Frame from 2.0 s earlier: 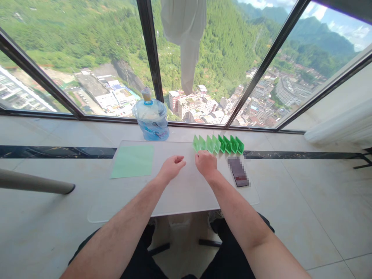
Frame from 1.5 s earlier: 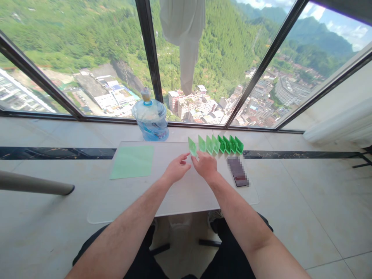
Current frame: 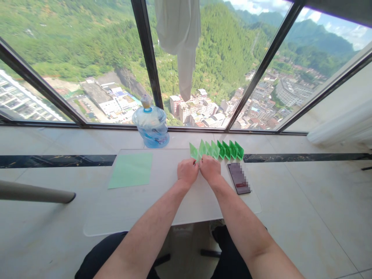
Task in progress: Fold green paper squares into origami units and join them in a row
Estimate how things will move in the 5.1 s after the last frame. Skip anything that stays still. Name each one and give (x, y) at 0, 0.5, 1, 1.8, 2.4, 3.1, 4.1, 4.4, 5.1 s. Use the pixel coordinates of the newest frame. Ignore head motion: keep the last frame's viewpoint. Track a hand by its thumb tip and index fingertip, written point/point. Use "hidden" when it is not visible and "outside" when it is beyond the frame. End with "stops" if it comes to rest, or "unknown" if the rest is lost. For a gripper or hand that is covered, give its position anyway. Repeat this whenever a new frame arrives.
left hand: (196, 163)/(197, 164) (196, 163)/(198, 162) (197, 163)/(198, 160) (198, 162)/(198, 159) (200, 160)/(192, 150) (194, 161)/(193, 150) (138, 179)/(127, 167) (139, 179)/(128, 166) (137, 173)/(125, 164)
right hand: (202, 161)/(203, 162) (204, 160)/(205, 159) (204, 160)/(205, 158) (203, 160)/(204, 160) (203, 159)/(203, 160) (203, 158)/(203, 159) (139, 175)/(143, 160) (140, 176)/(140, 164) (150, 164)/(148, 165)

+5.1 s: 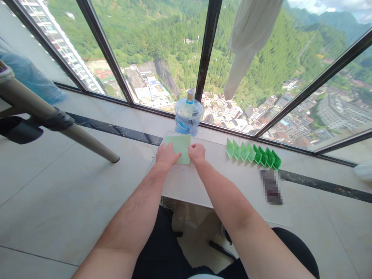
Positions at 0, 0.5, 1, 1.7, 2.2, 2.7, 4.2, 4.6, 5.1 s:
light green paper square: (178, 149) (181, 147) (188, 152) (188, 153) (190, 151) (204, 168) (227, 161) (232, 160) (233, 163)
left hand: (180, 153)/(171, 143) (169, 144)/(169, 146) (178, 148)/(176, 151) (174, 146)/(175, 150) (169, 145)/(170, 149) (164, 146)/(163, 142) (216, 162)/(210, 161) (212, 166)/(210, 152) (220, 164)/(214, 167)
right hand: (191, 148)/(188, 149) (195, 146)/(193, 146) (201, 148)/(200, 142) (203, 148)/(202, 146) (205, 148)/(206, 149) (218, 161)/(218, 161) (241, 173)/(237, 158) (240, 172)/(237, 173) (241, 171)/(238, 174)

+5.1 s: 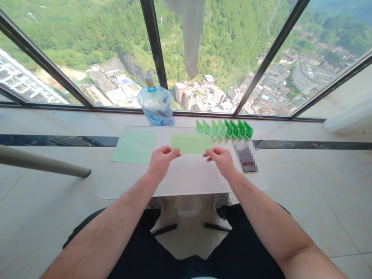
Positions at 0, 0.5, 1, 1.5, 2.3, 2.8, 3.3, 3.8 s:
light green paper square: (192, 144) (192, 146) (191, 148) (191, 148) (191, 152) (208, 170) (203, 163) (200, 161)
left hand: (180, 149)/(177, 154) (178, 148)/(175, 150) (177, 148)/(169, 143) (176, 148)/(171, 146) (179, 148)/(174, 146) (198, 157)/(197, 152) (195, 147)/(191, 146) (194, 143)/(193, 143)
right hand: (206, 151)/(206, 155) (208, 149)/(210, 153) (206, 150)/(208, 154) (206, 149)/(208, 154) (211, 143)/(210, 141) (196, 152)/(200, 156) (201, 144)/(206, 148) (202, 142)/(205, 147)

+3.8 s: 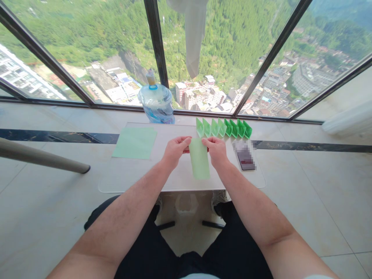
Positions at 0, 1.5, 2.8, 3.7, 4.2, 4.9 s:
light green paper square: (199, 158) (205, 149) (193, 162) (195, 156) (194, 156) (197, 160)
left hand: (194, 140)/(193, 141) (194, 159)/(194, 160) (191, 154)/(188, 160) (184, 150)/(182, 154) (179, 151)/(178, 156) (190, 160)/(194, 157)
right hand: (202, 139)/(205, 144) (216, 134)/(217, 139) (196, 152)/(193, 151) (205, 148)/(206, 152) (206, 145)/(209, 148) (202, 153)/(200, 152)

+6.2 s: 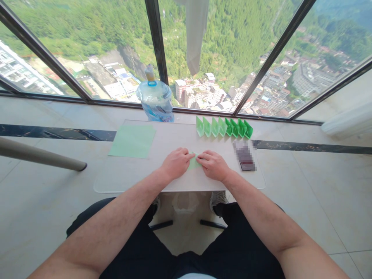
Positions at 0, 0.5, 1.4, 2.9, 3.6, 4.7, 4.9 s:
light green paper square: (194, 162) (194, 162) (196, 161) (200, 159) (200, 159) (196, 154) (196, 153)
left hand: (189, 159)/(195, 156) (190, 160)/(195, 158) (193, 163)/(196, 159) (197, 165)/(198, 159) (199, 166)/(200, 157) (189, 159)/(189, 158) (189, 159)/(186, 157)
right hand: (202, 163)/(196, 163) (202, 163)/(196, 161) (203, 164)/(197, 163) (203, 160)/(200, 158) (201, 158)/(200, 155) (204, 159)/(198, 155) (205, 159)/(202, 155)

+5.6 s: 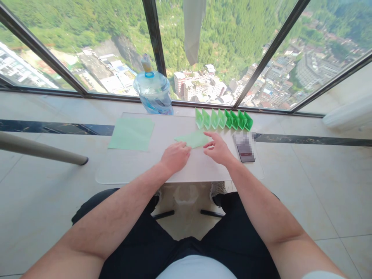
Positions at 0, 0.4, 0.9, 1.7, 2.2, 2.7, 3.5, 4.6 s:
left hand: (189, 153)/(189, 153) (190, 154)/(190, 153) (190, 155)/(193, 152) (191, 158)/(196, 156) (191, 159)/(195, 159) (191, 160)/(194, 158) (191, 159)/(197, 152) (191, 158)/(197, 153)
right hand: (207, 150)/(203, 134) (212, 145)/(207, 138) (208, 152)/(204, 132) (208, 149)/(204, 149) (203, 143)/(204, 145) (200, 143)/(201, 144) (200, 142)/(201, 144) (202, 143)/(207, 137)

